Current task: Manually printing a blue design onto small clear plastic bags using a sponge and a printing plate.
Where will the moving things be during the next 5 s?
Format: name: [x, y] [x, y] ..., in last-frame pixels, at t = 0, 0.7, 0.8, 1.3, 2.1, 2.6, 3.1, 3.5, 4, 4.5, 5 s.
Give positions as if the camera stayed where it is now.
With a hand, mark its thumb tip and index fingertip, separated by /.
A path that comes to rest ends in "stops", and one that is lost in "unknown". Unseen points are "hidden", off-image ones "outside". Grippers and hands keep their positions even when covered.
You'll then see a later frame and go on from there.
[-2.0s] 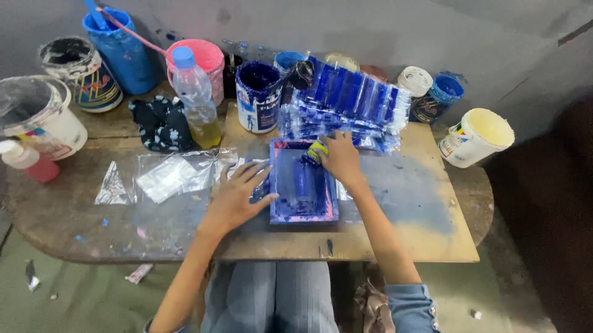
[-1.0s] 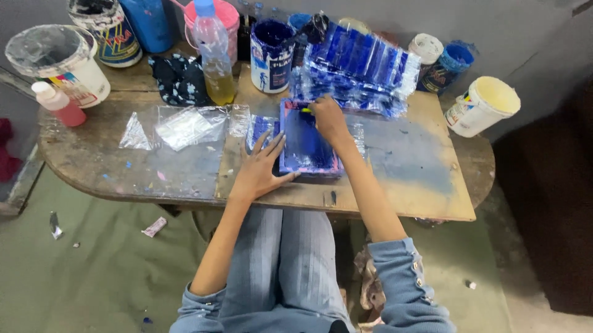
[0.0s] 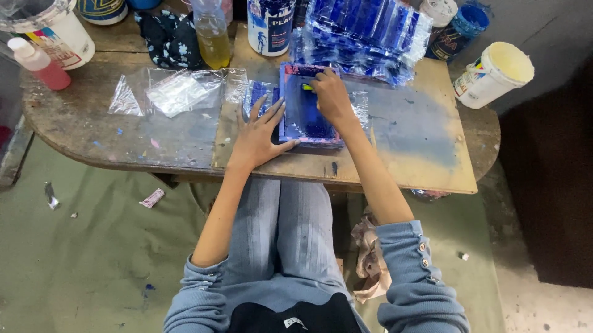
yellow and black sponge squeegee: [308, 88] [308, 95] [308, 97] [308, 110] [318, 119] [327, 77] [331, 82] stops
left hand: [295, 143]/[284, 107] [295, 143]/[283, 106] [296, 143]/[283, 106] [296, 143]/[284, 105] [299, 146]/[284, 101] [259, 75]/[253, 72] [255, 73]/[251, 79] [253, 84]/[251, 65] [250, 85]/[251, 61] stops
right hand: [313, 87]/[314, 90] [315, 95]/[313, 95] [317, 96]/[313, 97] [319, 109]/[313, 110] [327, 119]/[319, 114] [328, 77]/[336, 68] [333, 79]/[341, 71] [335, 81]/[337, 68] [337, 98]/[337, 75] [336, 96]/[337, 73] [337, 93]/[339, 70]

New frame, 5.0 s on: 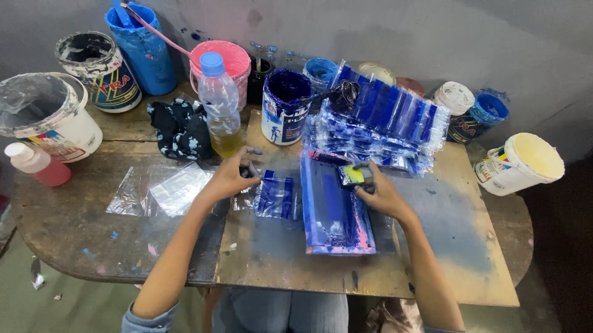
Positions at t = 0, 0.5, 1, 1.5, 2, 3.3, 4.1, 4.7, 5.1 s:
yellow and black sponge squeegee: [351, 175] [391, 158] [409, 153] [404, 152] [406, 151] [348, 182] [345, 180] [325, 169] [324, 172]
blue-stained screen printing frame: [337, 203] [365, 182] [379, 172] [378, 170] [382, 170] [329, 213] stops
clear plastic bag with blue stripes: [281, 197] [282, 199] [279, 195] [278, 208] [276, 212] [278, 215] stops
left hand: [259, 182]/[260, 157] [253, 186]/[257, 177] [267, 173]/[267, 161] [353, 259]/[353, 226] [364, 239]/[351, 213] [282, 178]/[292, 163] [298, 182]/[300, 163] stops
right hand: [355, 189]/[357, 165] [394, 172]/[396, 151] [414, 166]/[419, 145] [406, 166]/[411, 145] [410, 164]/[413, 143] [353, 197]/[352, 175] [347, 185]/[352, 166] [333, 170]/[330, 165] [332, 173]/[330, 170]

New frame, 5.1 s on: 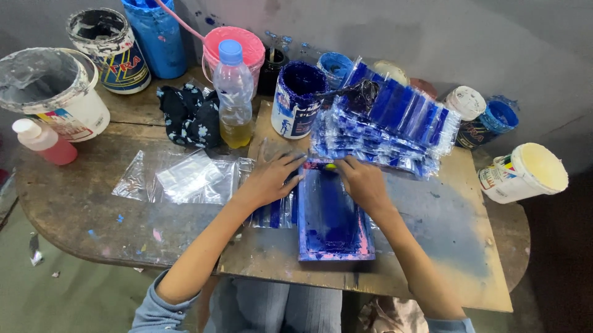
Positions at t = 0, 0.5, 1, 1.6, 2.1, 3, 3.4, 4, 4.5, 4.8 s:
yellow and black sponge squeegee: [331, 167] [328, 181] [329, 207] [336, 222] [319, 178] [344, 199] [331, 183] [330, 238] [357, 179] [356, 182]
left hand: [303, 175]/[306, 160] [302, 178]/[305, 160] [301, 178]/[304, 161] [302, 179]/[306, 162] [304, 179]/[307, 162] [301, 180]/[305, 162] [302, 178]/[306, 161] [304, 180]/[305, 159] [260, 166]/[255, 165] [270, 178]/[264, 175]
right hand: [339, 168]/[336, 166] [339, 185]/[333, 184] [341, 212]/[333, 210] [344, 230]/[338, 224] [327, 180]/[321, 180] [347, 206]/[343, 201] [340, 187]/[334, 186] [346, 246]/[330, 233] [359, 180]/[362, 163] [358, 183]/[359, 168]

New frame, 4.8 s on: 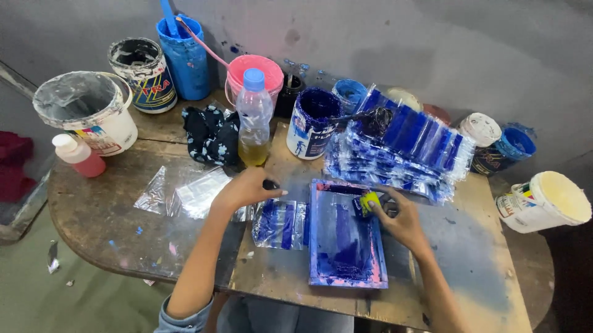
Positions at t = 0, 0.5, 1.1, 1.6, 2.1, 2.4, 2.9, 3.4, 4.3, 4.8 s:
yellow and black sponge squeegee: [369, 203] [368, 203] [368, 204] [369, 204] [371, 204] [372, 203] [373, 203] [374, 202] [382, 199] [375, 203]
blue-stained screen printing frame: [347, 234] [346, 231] [346, 231] [348, 230] [349, 229] [349, 228] [352, 228] [356, 227] [360, 227] [352, 228]
clear plastic bag with blue stripes: [284, 225] [284, 222] [285, 221] [289, 221] [291, 220] [292, 221] [293, 221] [292, 222] [287, 213] [288, 214]
left hand: [284, 195]/[279, 192] [286, 200]/[279, 196] [286, 202]/[284, 176] [284, 203]/[284, 184] [283, 201]/[284, 192] [281, 202]/[286, 186] [284, 203]/[287, 189] [283, 202]/[289, 194] [279, 189]/[282, 185] [289, 186]/[290, 178]
right hand: [371, 204]/[373, 189] [375, 212]/[367, 192] [371, 220]/[369, 192] [368, 221]/[376, 189] [366, 224]/[377, 191] [370, 222]/[376, 191] [374, 221]/[375, 191] [377, 222]/[374, 196] [383, 217]/[379, 190] [374, 218]/[381, 188]

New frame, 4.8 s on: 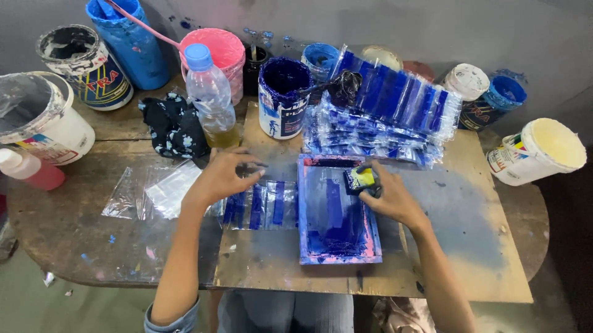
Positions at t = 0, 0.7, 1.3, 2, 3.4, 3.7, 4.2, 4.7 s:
yellow and black sponge squeegee: [359, 179] [361, 180] [347, 167] [330, 174] [330, 171] [333, 199] [352, 232] [363, 179]
left hand: [264, 174]/[266, 165] [297, 198]/[302, 179] [306, 214]/[307, 167] [304, 217]/[305, 168] [307, 218]/[304, 170] [305, 219]/[303, 172] [302, 206]/[300, 161] [255, 167]/[246, 177]
right hand: [359, 195]/[365, 162] [356, 191]/[360, 169] [355, 166]/[352, 157] [344, 181]/[336, 177] [342, 175]/[335, 172] [351, 205]/[339, 202] [356, 242]/[345, 231] [365, 179]/[370, 164]

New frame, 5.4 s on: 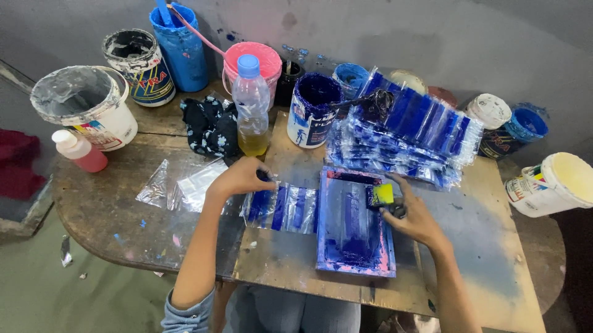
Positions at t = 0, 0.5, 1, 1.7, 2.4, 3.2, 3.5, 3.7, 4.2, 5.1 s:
yellow and black sponge squeegee: [381, 194] [382, 196] [384, 195] [407, 189] [396, 192] [392, 195] [392, 195] [391, 193] [368, 177] [359, 225]
blue-stained screen printing frame: [356, 221] [358, 221] [360, 220] [385, 213] [371, 219] [367, 220] [369, 220] [370, 219] [369, 220] [364, 220]
clear plastic bag with blue stripes: [283, 207] [285, 207] [288, 207] [294, 211] [287, 203] stops
left hand: [282, 189]/[272, 184] [280, 189]/[268, 184] [279, 190]/[269, 186] [276, 191]/[259, 191] [279, 171]/[278, 158] [318, 204]/[326, 185] [326, 212]/[334, 192] [328, 217]/[336, 192] [330, 222]/[335, 194] [333, 230]/[330, 193]
right hand: [382, 213]/[387, 175] [391, 215]/[396, 182] [393, 214]/[396, 188] [407, 206]/[407, 179] [394, 208]/[398, 181] [385, 211]/[403, 182] [388, 206]/[397, 185] [387, 197]/[396, 180] [375, 178]/[375, 173] [373, 234]/[367, 230]

